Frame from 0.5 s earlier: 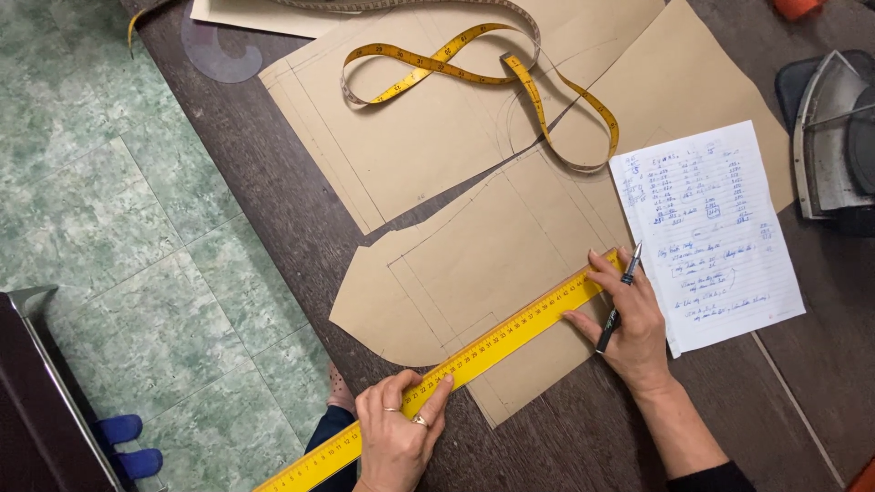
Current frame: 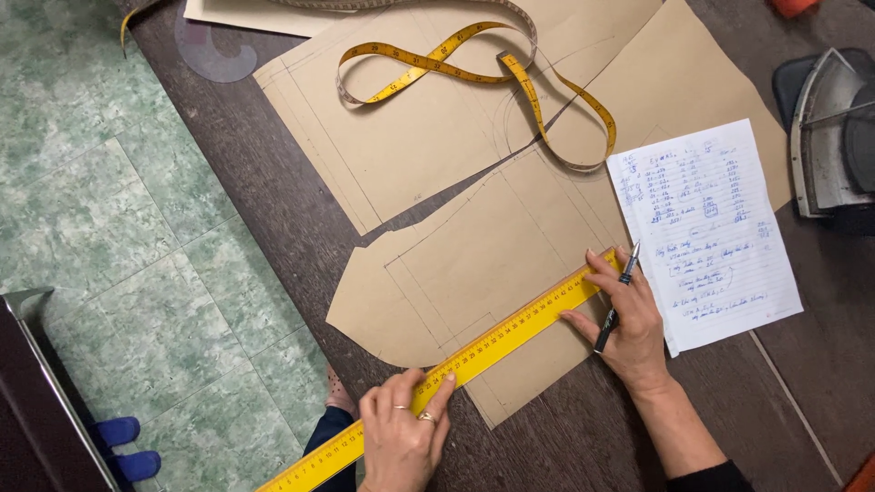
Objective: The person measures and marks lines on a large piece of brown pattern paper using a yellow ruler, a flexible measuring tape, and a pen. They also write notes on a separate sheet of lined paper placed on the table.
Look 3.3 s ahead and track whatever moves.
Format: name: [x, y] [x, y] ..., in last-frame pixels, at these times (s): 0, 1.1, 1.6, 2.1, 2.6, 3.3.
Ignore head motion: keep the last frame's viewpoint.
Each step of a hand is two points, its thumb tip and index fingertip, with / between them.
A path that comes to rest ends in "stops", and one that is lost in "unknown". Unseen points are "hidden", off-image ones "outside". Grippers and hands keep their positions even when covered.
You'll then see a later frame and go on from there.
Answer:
yellow ruler: [437, 381] [439, 380] [442, 376] [450, 375] [418, 300] [490, 208]
black pen: [617, 299] [628, 257] [632, 253] [640, 364] [551, 372] [576, 288]
yellow flexible measuring tape: [454, 68] [454, 68] [454, 68] [454, 68] [454, 68] [474, 7]
left hand: [446, 408]/[451, 374] [570, 349]/[568, 326] [570, 348]/[569, 317] [428, 420]/[417, 368] [434, 295]/[412, 298] [423, 74]/[436, 55]
right hand: [563, 314]/[587, 276] [593, 260]/[584, 265] [600, 255]/[596, 263] [610, 350]/[601, 324] [502, 375]/[532, 330] [542, 278]/[570, 247]

